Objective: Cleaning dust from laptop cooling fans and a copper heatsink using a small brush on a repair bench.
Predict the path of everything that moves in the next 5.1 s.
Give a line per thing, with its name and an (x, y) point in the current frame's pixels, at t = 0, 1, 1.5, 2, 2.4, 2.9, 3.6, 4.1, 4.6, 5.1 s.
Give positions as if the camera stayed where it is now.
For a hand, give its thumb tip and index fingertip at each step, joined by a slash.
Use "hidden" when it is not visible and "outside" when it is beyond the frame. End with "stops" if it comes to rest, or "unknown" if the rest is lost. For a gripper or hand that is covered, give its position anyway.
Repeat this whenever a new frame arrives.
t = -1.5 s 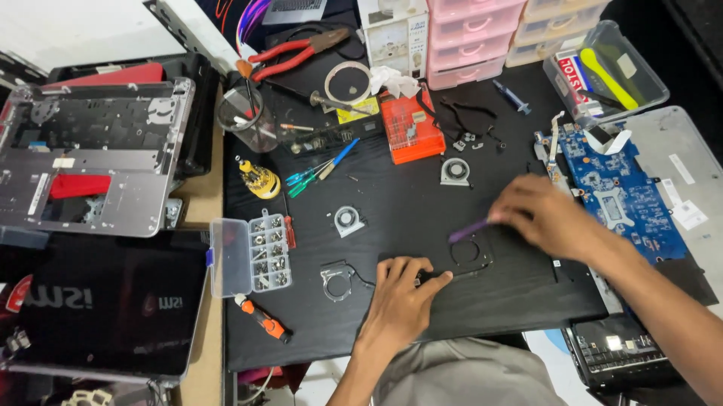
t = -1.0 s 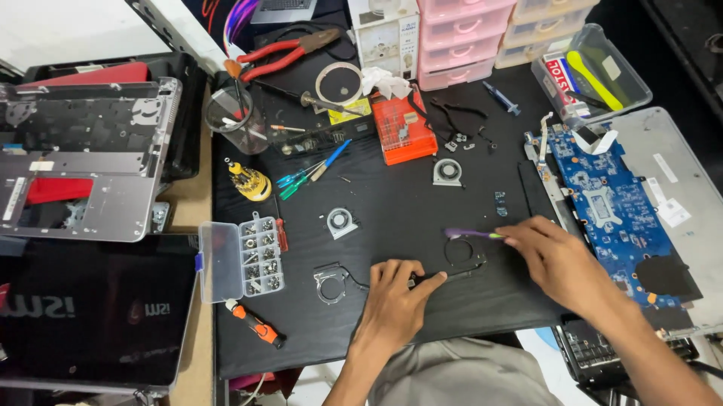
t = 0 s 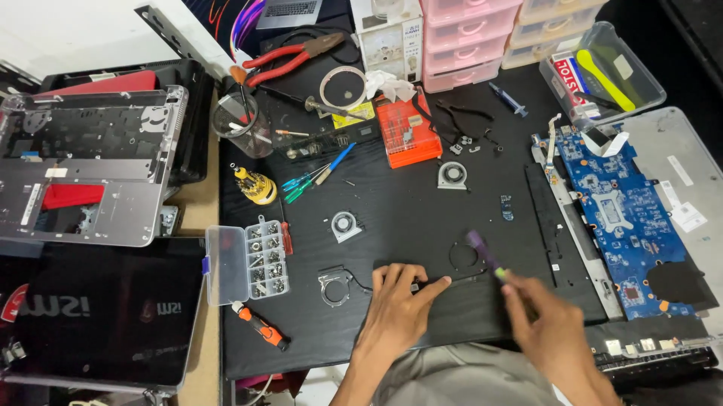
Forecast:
purple and green toothbrush: (495, 267) (485, 290) (487, 292) (482, 290) (498, 303) (497, 296) (494, 311) (475, 313) (524, 293) (456, 321)
left hand: (420, 291)/(448, 282) (433, 288)/(445, 273) (439, 289)/(450, 249) (439, 287)/(450, 250) (440, 288)/(451, 247) (439, 287)/(450, 250) (406, 294)/(407, 281) (412, 286)/(416, 271) (413, 287)/(416, 272) (408, 295)/(411, 274)
right hand: (508, 300)/(503, 280) (498, 317)/(493, 299) (501, 320)/(496, 304) (494, 316)/(491, 304) (510, 333)/(510, 317) (510, 322)/(510, 315) (508, 341)/(505, 326) (485, 336)/(485, 323) (532, 321)/(534, 315) (468, 343)/(465, 338)

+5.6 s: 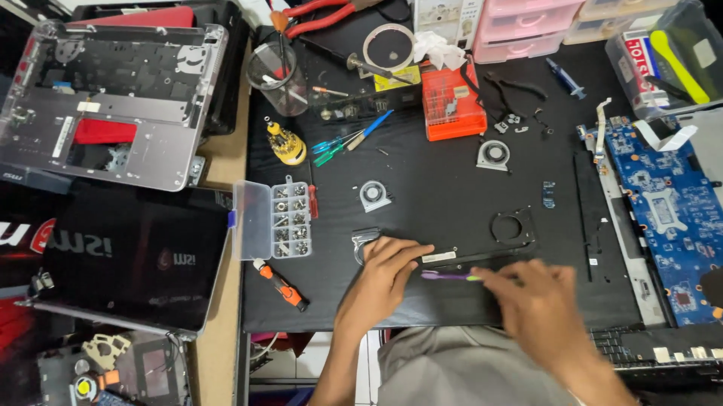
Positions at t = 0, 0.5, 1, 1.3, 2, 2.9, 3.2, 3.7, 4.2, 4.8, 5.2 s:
purple and green toothbrush: (465, 276) (496, 261) (462, 269) (483, 265) (499, 264) (505, 237) (498, 244) (471, 246) (493, 241) (484, 245) (475, 243)
left hand: (414, 264)/(433, 249) (414, 262)/(431, 252) (414, 261)/(432, 253) (415, 261)/(433, 255) (414, 262)/(431, 256) (413, 262)/(425, 249) (413, 262)/(425, 249) (414, 262)/(425, 247) (414, 261)/(424, 246) (414, 262)/(423, 247) (413, 264)/(420, 240)
right hand: (509, 292)/(476, 274) (542, 271)/(503, 255) (498, 274)/(468, 262) (529, 280)/(492, 259) (544, 276)/(506, 258) (543, 246)/(513, 232) (534, 251)/(506, 239) (514, 255)/(475, 241) (531, 249)/(497, 235) (516, 259)/(488, 238) (510, 256)/(480, 238)

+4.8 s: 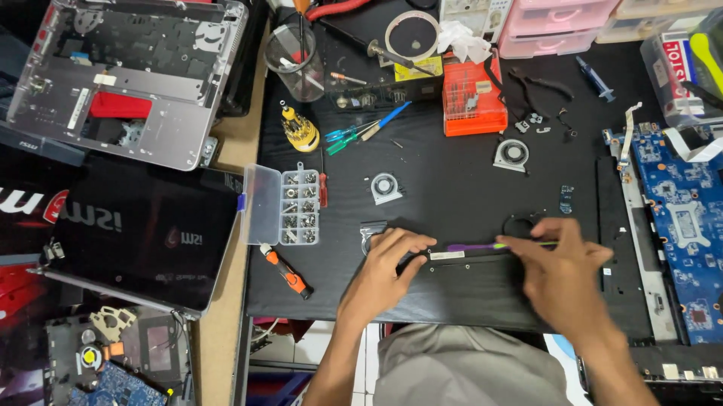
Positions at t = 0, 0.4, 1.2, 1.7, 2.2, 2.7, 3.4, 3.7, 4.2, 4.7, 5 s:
purple and green toothbrush: (496, 246) (487, 243) (498, 244) (483, 246) (471, 247) (472, 238) (478, 242) (480, 244) (465, 248) (509, 239) (517, 238)
left hand: (424, 258)/(435, 243) (422, 260)/(432, 236) (420, 260)/(429, 233) (420, 261)/(430, 234) (427, 259)/(422, 254) (417, 256)/(416, 254) (419, 255)/(416, 253) (419, 255)/(414, 258) stops
right hand: (528, 262)/(501, 239) (522, 258)/(493, 238) (544, 256)/(506, 240) (526, 256)/(487, 240) (519, 258)/(472, 243) (525, 241)/(470, 232) (526, 252)/(478, 238) (538, 261)/(479, 239) (518, 257)/(462, 244) (574, 257)/(511, 235) (579, 256)/(517, 235)

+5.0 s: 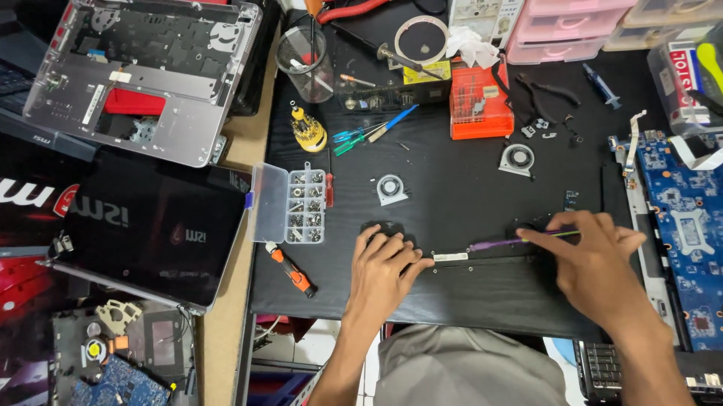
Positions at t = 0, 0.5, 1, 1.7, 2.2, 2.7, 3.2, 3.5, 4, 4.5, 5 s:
purple and green toothbrush: (520, 240) (484, 249) (514, 242) (486, 246) (479, 249) (427, 225) (441, 232) (427, 220) (405, 216) (396, 217) (405, 214)
left hand: (433, 260)/(418, 260) (438, 258)/(418, 257) (434, 256)/(423, 251) (413, 251)/(422, 253) (392, 251)/(385, 235) (388, 257)/(377, 220) (386, 253)/(377, 217) (385, 259)/(376, 218) (375, 263)/(367, 215) (384, 262)/(359, 207) (384, 260)/(360, 208)
right hand: (582, 259)/(521, 237) (535, 262)/(483, 243) (566, 252)/(515, 238) (537, 264)/(485, 241) (521, 251)/(474, 245) (459, 214)/(422, 221) (461, 218)/(440, 232) (449, 210)/(428, 221) (428, 212)/(410, 218) (415, 215)/(401, 220) (422, 211)/(409, 214)

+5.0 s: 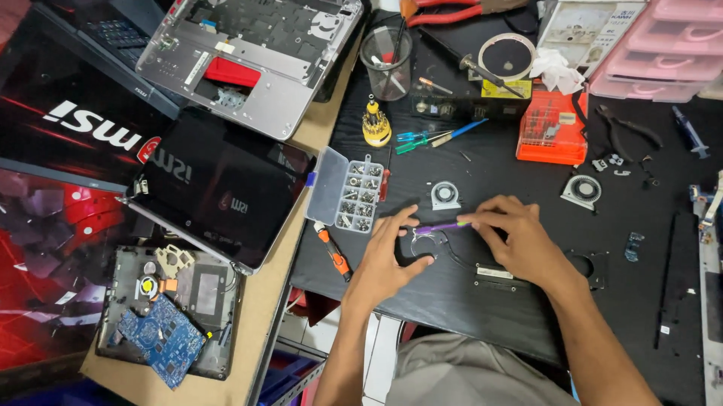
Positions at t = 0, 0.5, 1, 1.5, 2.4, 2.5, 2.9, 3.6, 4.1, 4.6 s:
purple and green toothbrush: (458, 224) (473, 236) (469, 245) (451, 246) (451, 224) (451, 232) (450, 234) (445, 246) (464, 250) (454, 223)
left hand: (428, 264)/(416, 210) (425, 258)/(419, 213) (410, 252)/(422, 218) (397, 242)/(422, 215) (397, 244)/(418, 211) (396, 243)/(416, 207) (395, 246)/(418, 210) (394, 246)/(419, 211) (421, 253)/(424, 215) (433, 263)/(417, 210)
right hand: (476, 225)/(462, 225) (492, 239)/(474, 236) (485, 244)/(473, 246) (466, 245)/(456, 249) (467, 228)/(456, 225) (466, 234)/(456, 232) (466, 238)/(459, 239) (461, 244)/(452, 248) (478, 249)/(466, 250) (469, 225)/(459, 221)

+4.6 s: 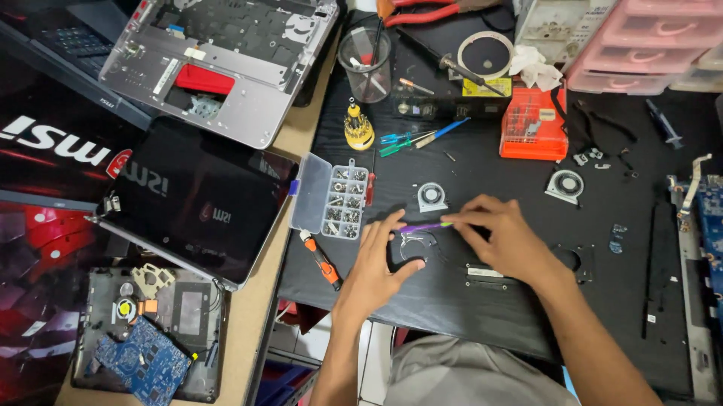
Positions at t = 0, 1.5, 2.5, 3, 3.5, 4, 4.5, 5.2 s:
purple and green toothbrush: (442, 224) (465, 221) (454, 245) (445, 248) (468, 250) (465, 253) (451, 255) (444, 253)
black heatsink with heat pipe and fan brackets: (487, 273) (487, 274) (482, 259) (483, 257) (480, 257) (478, 258) (482, 254) (482, 251)
left hand: (422, 266)/(403, 214) (421, 256)/(414, 233) (427, 253)/(413, 244) (430, 254)/(418, 246) (427, 255)/(416, 249) (431, 257)/(417, 251) stops
right hand: (456, 226)/(446, 222) (482, 226)/(466, 219) (478, 247)/(459, 242) (468, 251)/(447, 247) (490, 255)/(474, 247) (489, 256)/(470, 252) (475, 258)/(453, 255) (472, 254)/(447, 253)

